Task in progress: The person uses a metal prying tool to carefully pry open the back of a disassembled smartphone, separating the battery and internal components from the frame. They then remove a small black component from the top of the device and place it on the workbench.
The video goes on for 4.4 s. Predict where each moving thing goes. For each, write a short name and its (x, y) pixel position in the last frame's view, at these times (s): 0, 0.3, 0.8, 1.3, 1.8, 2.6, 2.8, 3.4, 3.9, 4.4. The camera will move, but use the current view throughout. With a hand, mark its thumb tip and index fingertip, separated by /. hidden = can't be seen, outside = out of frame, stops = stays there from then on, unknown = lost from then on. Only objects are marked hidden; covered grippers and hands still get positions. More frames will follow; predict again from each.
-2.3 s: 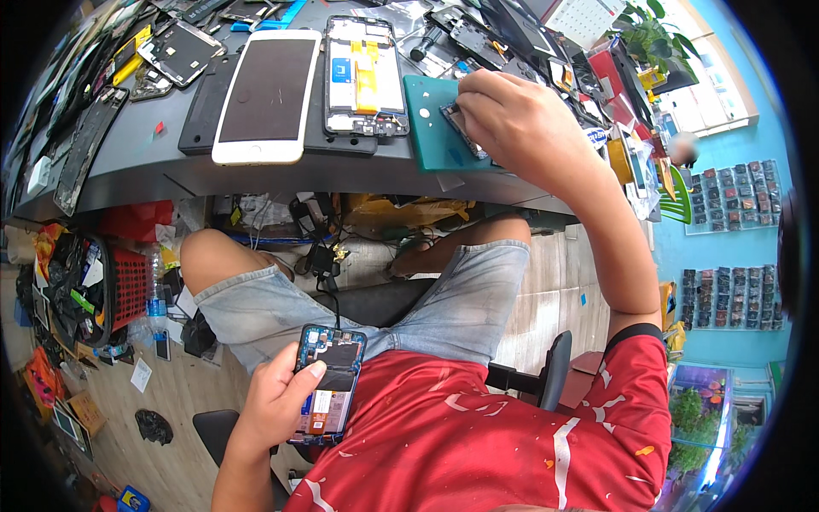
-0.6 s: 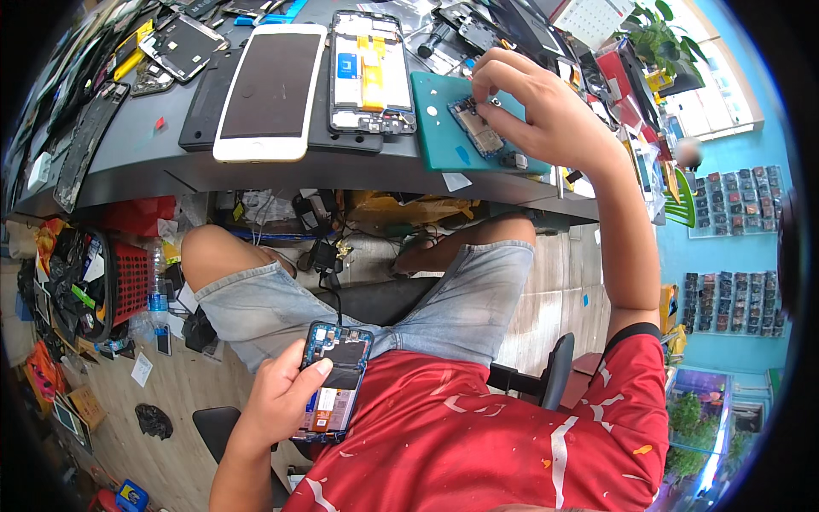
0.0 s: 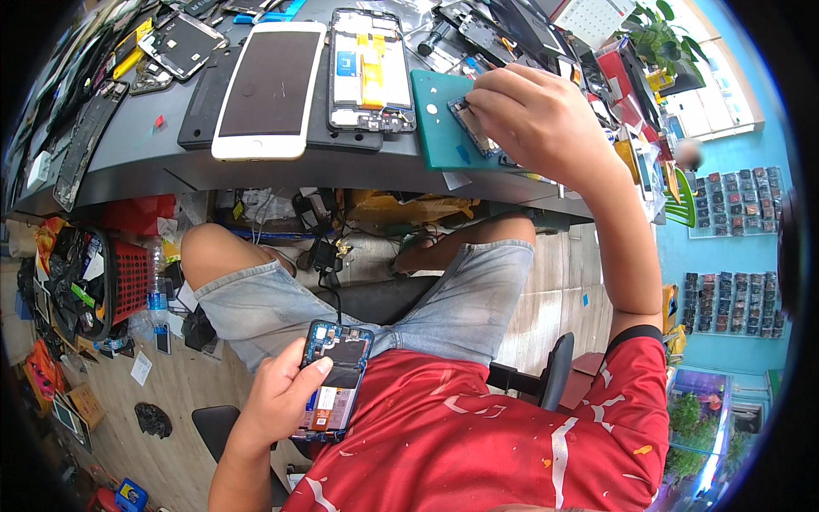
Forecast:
small black camera module: hidden hidden hidden hidden hidden hidden hidden (493, 90) (352, 317) (324, 318)
left hand: (323, 362)/(336, 348) (323, 363)/(336, 347) (322, 363)/(335, 347) (323, 363)/(336, 348) (323, 363)/(336, 350) (324, 359)/(338, 350) (324, 359)/(336, 354) (326, 358)/(337, 352) (332, 353)/(342, 332) (330, 355)/(336, 335)
right hand: (482, 118)/(481, 103) (478, 119)/(489, 110) (479, 110)/(485, 99) (473, 107)/(491, 107) (474, 103)/(493, 104) (476, 101)/(485, 98) (475, 98)/(487, 96) (503, 95)/(507, 86) (376, 319)/(364, 315) (353, 352)/(335, 318)

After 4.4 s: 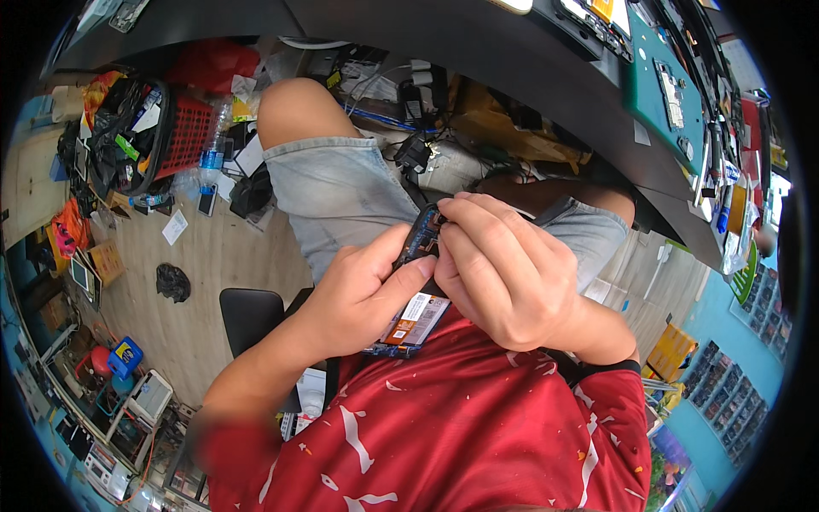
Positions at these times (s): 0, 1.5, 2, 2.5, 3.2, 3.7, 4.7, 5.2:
opened blue smartphone: (415, 292) (426, 289) (428, 288) (429, 285) (431, 286) (432, 286) (430, 287) (426, 290)
left hand: (421, 265)/(431, 243) (429, 270)/(439, 256) (429, 272)/(439, 253) (429, 272)/(432, 258) (427, 276)/(431, 257) (426, 277)/(432, 257) (431, 270)/(426, 264) (425, 277)/(424, 264)
right hand: (455, 272)/(457, 226) (465, 235)/(450, 217) (458, 230)/(450, 207) (449, 246)/(441, 204) (446, 249)/(442, 208) (446, 248)/(440, 211) (444, 247)/(435, 213) (458, 237)/(443, 210)

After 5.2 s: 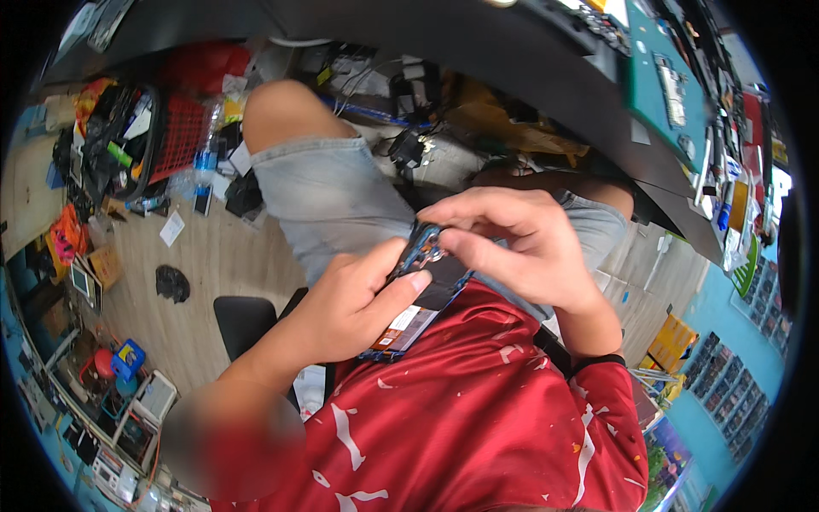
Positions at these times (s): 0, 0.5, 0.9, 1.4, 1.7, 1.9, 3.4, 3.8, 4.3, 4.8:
small black and silver camera module: hidden (699, 81) (664, 70) (667, 72) (672, 71) (671, 72) (658, 57) stops
right hand: (448, 240)/(432, 212) (696, 126)/(700, 109) (675, 82)/(678, 73) (677, 86)/(678, 76) (682, 86)/(681, 72) (679, 87)/(679, 79) (672, 74)/(668, 56) (671, 73)/(665, 55) (679, 102)/(667, 66) (684, 96)/(663, 65)

